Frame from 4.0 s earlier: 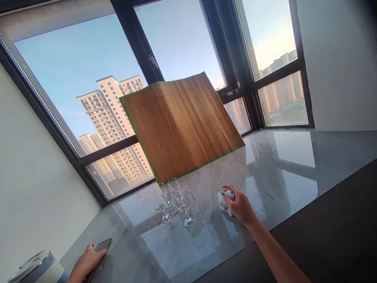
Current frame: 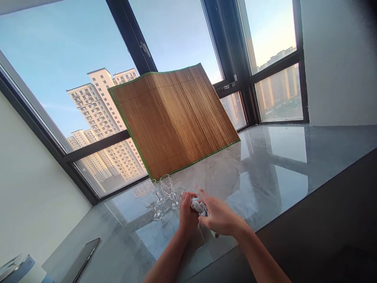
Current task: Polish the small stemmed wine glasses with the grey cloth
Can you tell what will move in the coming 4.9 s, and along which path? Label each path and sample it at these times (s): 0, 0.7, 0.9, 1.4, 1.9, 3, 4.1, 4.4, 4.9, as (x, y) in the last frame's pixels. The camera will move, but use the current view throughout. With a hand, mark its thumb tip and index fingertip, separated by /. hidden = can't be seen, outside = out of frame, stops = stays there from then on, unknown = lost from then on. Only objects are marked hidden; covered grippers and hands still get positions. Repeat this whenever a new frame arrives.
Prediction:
grey cloth: (199, 208) (214, 190) (208, 200) (205, 211) (198, 203) (200, 190) (201, 193) (202, 192) (204, 191)
small stemmed wine glass: (196, 204) (192, 192) (192, 192) (197, 192) (200, 186) (199, 177) (199, 176) (197, 175) (198, 171)
small stemmed wine glass: (173, 195) (173, 195) (173, 195) (173, 195) (173, 195) (173, 195) (175, 189) stops
left hand: (196, 204)/(199, 200) (196, 202)/(194, 195) (198, 205)/(195, 193) (198, 208)/(200, 187) (191, 196)/(192, 195) (174, 195)/(166, 196) (181, 195)/(174, 192) (183, 195)/(176, 191) (183, 196)/(177, 192)
right hand: (203, 216)/(193, 189) (210, 187)/(220, 175) (204, 199)/(210, 179) (198, 207)/(199, 186) (198, 195)/(199, 184) (201, 185)/(205, 176) (200, 190)/(201, 191) (198, 191)/(200, 192) (200, 183)/(201, 185)

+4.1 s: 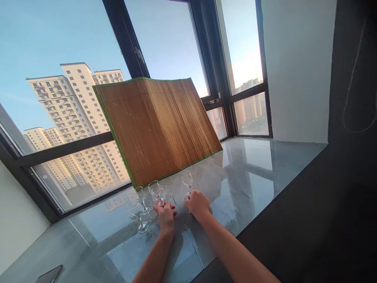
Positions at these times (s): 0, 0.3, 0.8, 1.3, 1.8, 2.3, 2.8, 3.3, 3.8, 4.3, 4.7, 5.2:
grey cloth: (189, 200) (190, 199) (193, 197) (196, 195) (192, 195) (195, 195) (190, 209) (193, 207) (204, 194) (196, 211) (199, 212) (197, 198)
small stemmed wine glass: (163, 197) (164, 195) (164, 196) (171, 196) (181, 198) (184, 199) (185, 206) (187, 204) (179, 196) (184, 203) (187, 200) (195, 186)
left hand: (169, 202)/(161, 200) (172, 202)/(163, 198) (171, 203)/(165, 199) (174, 203)/(171, 196) (179, 206)/(179, 195) (180, 207)/(181, 196) (180, 212)/(184, 199) (182, 213)/(187, 202) (178, 207)/(179, 200) (188, 208)/(187, 196) (189, 200)/(191, 195) (147, 204)/(125, 200)
right hand: (189, 196)/(189, 197) (187, 197)/(188, 199) (188, 189)/(189, 191) (190, 191)/(191, 182) (190, 195)/(189, 183) (192, 194)/(189, 184) (196, 216)/(181, 194) (195, 213)/(183, 193) (201, 193)/(196, 179) (192, 210)/(187, 188) (194, 208)/(190, 189) (194, 194)/(194, 182)

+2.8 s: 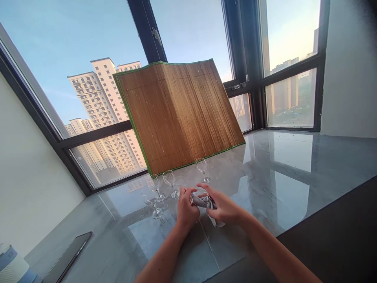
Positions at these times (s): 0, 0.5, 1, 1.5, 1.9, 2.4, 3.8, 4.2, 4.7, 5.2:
grey cloth: (206, 204) (210, 202) (222, 190) (212, 206) (215, 208) (213, 193) (223, 184) (211, 190) (211, 193) (212, 194)
small stemmed wine glass: (200, 199) (202, 197) (194, 188) (199, 196) (202, 194) (211, 180) stops
small stemmed wine glass: (153, 204) (153, 204) (153, 204) (153, 204) (153, 204) (153, 204) (182, 190) (181, 188) (180, 195) (180, 195)
black smartphone: (70, 256) (70, 256) (70, 256) (70, 256) (70, 256) (70, 256) (70, 256) (70, 256) (70, 256) (62, 266)
left hand: (194, 205)/(199, 192) (196, 206)/(203, 195) (193, 199)/(194, 192) (203, 202)/(202, 189) (205, 193)/(207, 189) (161, 191)/(140, 185) (186, 198)/(181, 184) (187, 192)/(179, 184) (153, 217)/(146, 201) (79, 255)/(76, 241)
right hand: (212, 211)/(196, 187) (211, 209)/(199, 186) (220, 188)/(214, 172) (208, 205)/(203, 181) (211, 203)/(206, 183) (210, 188)/(211, 175) (221, 183)/(225, 170) (211, 192)/(210, 178) stops

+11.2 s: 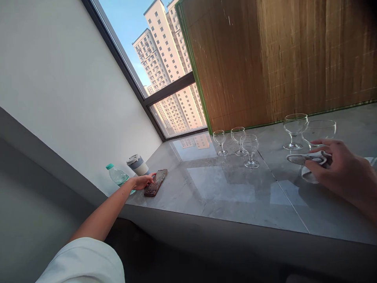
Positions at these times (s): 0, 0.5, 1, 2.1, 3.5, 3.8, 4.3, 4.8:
grey cloth: (311, 163) (311, 163) (312, 163) (311, 163) (306, 162) (306, 161) (321, 156) (327, 140)
small stemmed wine glass: (251, 151) (251, 151) (251, 151) (251, 151) (251, 151) (252, 150) (270, 149) (285, 156)
left hand: (154, 182)/(158, 176) (154, 184)/(158, 175) (154, 187)/(157, 174) (165, 180)/(157, 175) (221, 164)/(212, 153) (255, 155)/(243, 144) (268, 155)/(271, 142) (275, 161)/(287, 147)
right hand: (306, 160)/(311, 145) (306, 160)/(310, 145) (306, 161)/(310, 145) (306, 162)/(309, 145) (310, 160)/(306, 143) (310, 160)/(307, 142) (310, 158)/(332, 131) (322, 146)/(335, 125)

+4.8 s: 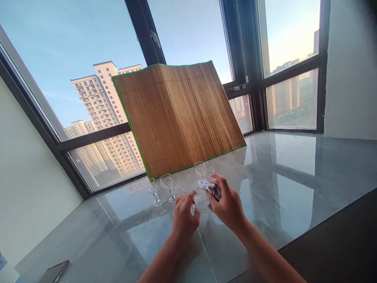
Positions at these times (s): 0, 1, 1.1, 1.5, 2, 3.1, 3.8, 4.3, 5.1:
grey cloth: (209, 188) (204, 215) (201, 212) (228, 198) (230, 195) (237, 201) (224, 181) (241, 191) (210, 203)
small stemmed wine glass: (197, 202) (198, 211) (196, 209) (195, 204) (203, 208) (234, 186) (219, 169) stops
small stemmed wine glass: (168, 187) (168, 187) (168, 187) (168, 187) (168, 187) (168, 187) (167, 186) (175, 190) (202, 209)
left hand: (193, 208)/(197, 193) (193, 219)/(201, 201) (193, 218)/(198, 199) (197, 211)/(195, 196) (207, 205)/(201, 196) (168, 196)/(161, 195) (177, 192)/(171, 187) (183, 195)/(179, 193) (198, 215)/(206, 205)
right hand: (209, 192)/(209, 177) (207, 227)/(198, 189) (204, 222)/(197, 189) (221, 205)/(220, 180) (228, 200)/(228, 176) (231, 198)/(232, 182) (217, 178)/(224, 167) (234, 191)/(239, 175) (211, 201)/(204, 188)

